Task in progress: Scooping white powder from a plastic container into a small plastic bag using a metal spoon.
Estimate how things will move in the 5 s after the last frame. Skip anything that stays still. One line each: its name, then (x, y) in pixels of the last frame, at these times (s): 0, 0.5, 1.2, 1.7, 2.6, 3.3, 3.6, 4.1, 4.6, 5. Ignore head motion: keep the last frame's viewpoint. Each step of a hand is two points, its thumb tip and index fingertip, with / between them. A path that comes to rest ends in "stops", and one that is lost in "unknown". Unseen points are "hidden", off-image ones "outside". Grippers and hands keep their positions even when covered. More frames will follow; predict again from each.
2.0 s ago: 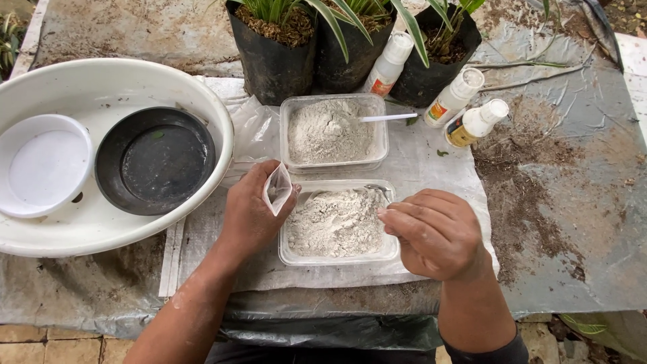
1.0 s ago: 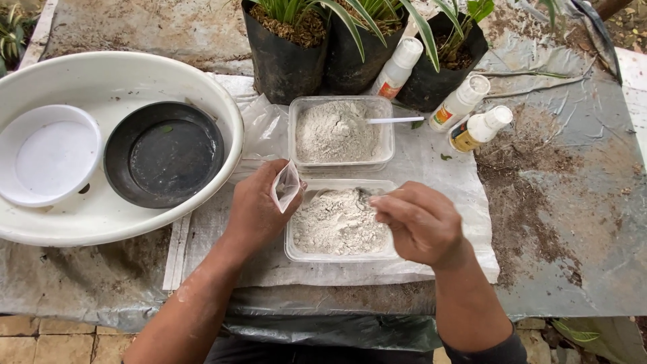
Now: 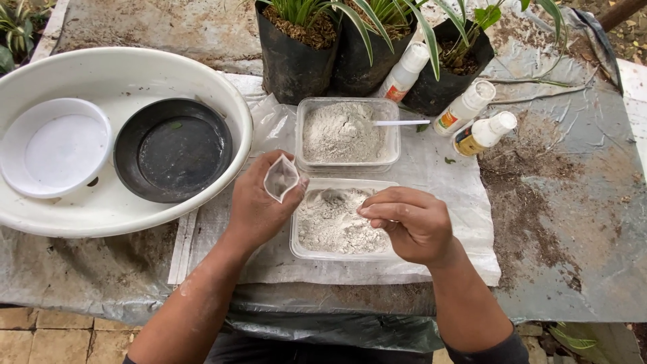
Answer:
small clear plastic bag: (281, 179) (291, 180) (290, 181) (296, 191) (302, 193) (308, 199) (295, 187) (299, 191) stops
metal spoon: (354, 204) (374, 185) (369, 188) (370, 192) (399, 182) (332, 211) (388, 182) (373, 191) (372, 191) (391, 185)
left hand: (306, 185)/(296, 158) (305, 185)/(293, 154) (304, 185)/(294, 158) (308, 199)/(305, 167) (311, 204)/(310, 168) (316, 211)/(315, 178) (308, 197)/(299, 168) (313, 196)/(303, 167) (313, 197)/(305, 170) (314, 202)/(307, 172)
right hand: (370, 218)/(364, 214) (403, 195)/(393, 195) (391, 193)/(385, 193) (394, 185)/(386, 187) (449, 165)/(432, 165) (354, 227)/(349, 225) (439, 185)/(422, 176) (405, 179)/(390, 174) (400, 179)/(385, 174) (434, 164)/(419, 158)

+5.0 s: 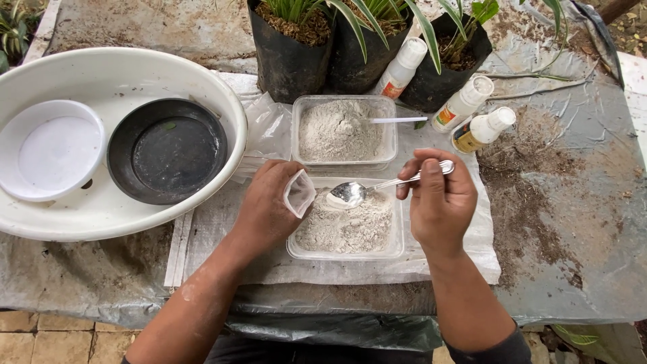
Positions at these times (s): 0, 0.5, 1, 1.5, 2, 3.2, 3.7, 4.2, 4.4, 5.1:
small clear plastic bag: (299, 194) (304, 196) (288, 183) (288, 184) (291, 186) (282, 180) (288, 178) stops
metal spoon: (388, 183) (330, 201) (363, 193) (366, 187) (368, 189) (356, 183) (332, 204) (335, 200) (347, 200) (365, 205)
left hand: (311, 201)/(304, 170) (315, 208)/(309, 172) (302, 186)/(288, 158) (301, 182)/(289, 159) (304, 189)/(295, 161) (299, 185)/(284, 158) stops
right hand: (432, 161)/(416, 155) (356, 210)/(347, 209) (390, 176)/(380, 173) (392, 174)/(380, 171) (394, 173)/(383, 169) (386, 188)/(371, 187) (349, 215)/(342, 216) (354, 207)/(347, 211) (369, 203)/(359, 207) (390, 209)/(380, 213)

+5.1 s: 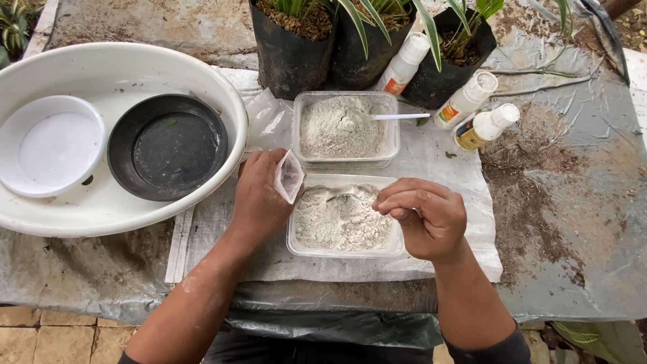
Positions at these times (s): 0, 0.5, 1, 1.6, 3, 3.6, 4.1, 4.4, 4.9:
small clear plastic bag: (289, 177) (294, 188) (299, 188) (298, 188) (293, 182) (297, 186) (301, 190) (307, 192) (289, 182)
metal spoon: (366, 202) (372, 205) (380, 191) (375, 186) (374, 180) (361, 187) (381, 181) (333, 197) (368, 181)
left hand: (302, 179)/(289, 155) (309, 196)/(303, 163) (310, 196)/(304, 166) (309, 197)/(301, 169) (305, 189)/(296, 160) (310, 191)/(301, 166) (312, 201)/(306, 166) (313, 207)/(311, 170) (304, 188)/(294, 158)
right hand: (392, 207)/(381, 211) (402, 200)/(388, 204) (413, 178)/(399, 183) (399, 174)/(388, 177) (407, 170)/(396, 169) (386, 175)/(378, 173) (428, 160)/(415, 156) (357, 205)/(351, 202) (399, 170)/(388, 169)

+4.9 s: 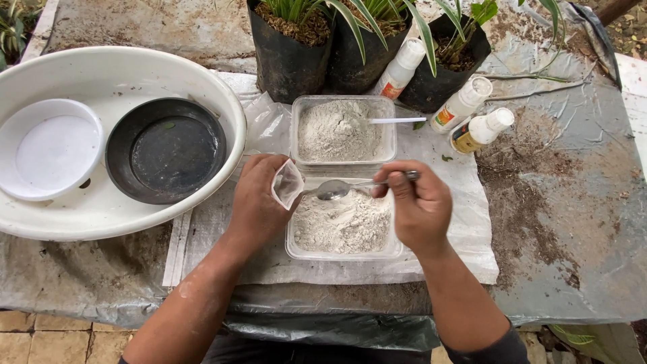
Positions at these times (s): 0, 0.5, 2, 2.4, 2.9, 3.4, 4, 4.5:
small clear plastic bag: (287, 185) (295, 189) (289, 186) (294, 189) (299, 196) (284, 182) (295, 189) (296, 189)
metal spoon: (365, 184) (363, 187) (360, 191) (358, 192) (360, 185) (374, 180) (355, 190) (381, 183)
left hand: (302, 190)/(292, 161) (306, 192)/(298, 169) (303, 188)/(293, 164) (304, 195)/(300, 169) (310, 207)/(308, 171) (302, 184)/(290, 161) (306, 192)/(298, 170) (306, 194)/(301, 170)
right hand: (395, 173)/(385, 171) (389, 174)/(378, 173) (384, 178)/(375, 176) (384, 176)/(375, 173) (394, 182)/(383, 176) (417, 171)/(401, 169) (380, 177)/(371, 176) (418, 160)/(405, 155)

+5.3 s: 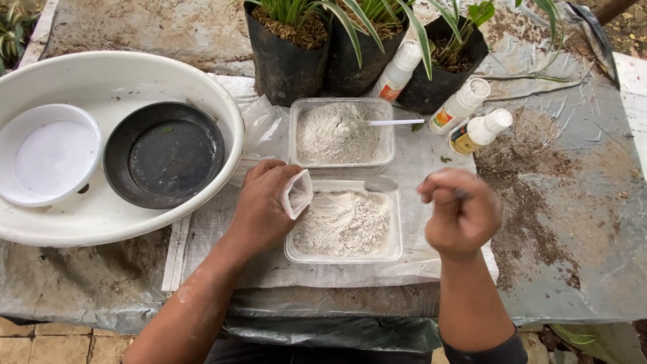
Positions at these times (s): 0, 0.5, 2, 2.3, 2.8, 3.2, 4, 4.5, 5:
metal spoon: (410, 188) (362, 204) (357, 206) (370, 200) (363, 196) (382, 186) (320, 207) (364, 192) (369, 190)
right hand: (437, 190)/(426, 186) (369, 215)/(360, 210) (383, 202)/(372, 200) (399, 188)/(387, 186) (386, 182)/(379, 179) (425, 164)/(414, 156) (338, 214)/(335, 210) (384, 182)/(381, 179) (394, 174)/(389, 168)

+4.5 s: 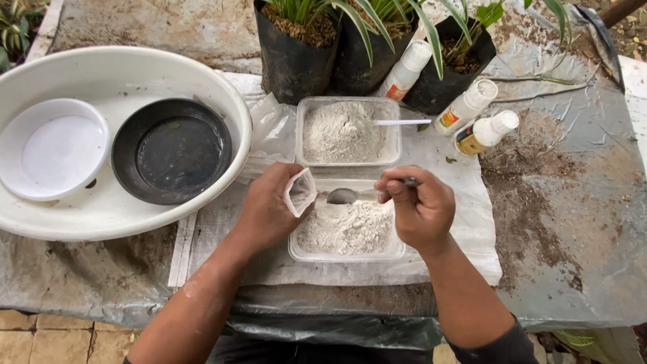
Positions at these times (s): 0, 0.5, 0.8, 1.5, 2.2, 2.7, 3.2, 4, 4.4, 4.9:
metal spoon: (370, 191) (375, 189) (393, 183) (393, 183) (370, 192) (389, 185) (327, 202) (369, 195) (375, 190) (369, 194)
right hand: (391, 181)/(387, 178) (401, 174)/(395, 167) (439, 164)/(430, 156) (438, 185)/(427, 176) (390, 177)/(384, 173) (434, 167)/(425, 158) (340, 210)/(334, 212) (388, 178)/(383, 174) (395, 174)/(387, 171) (387, 177)/(382, 171)

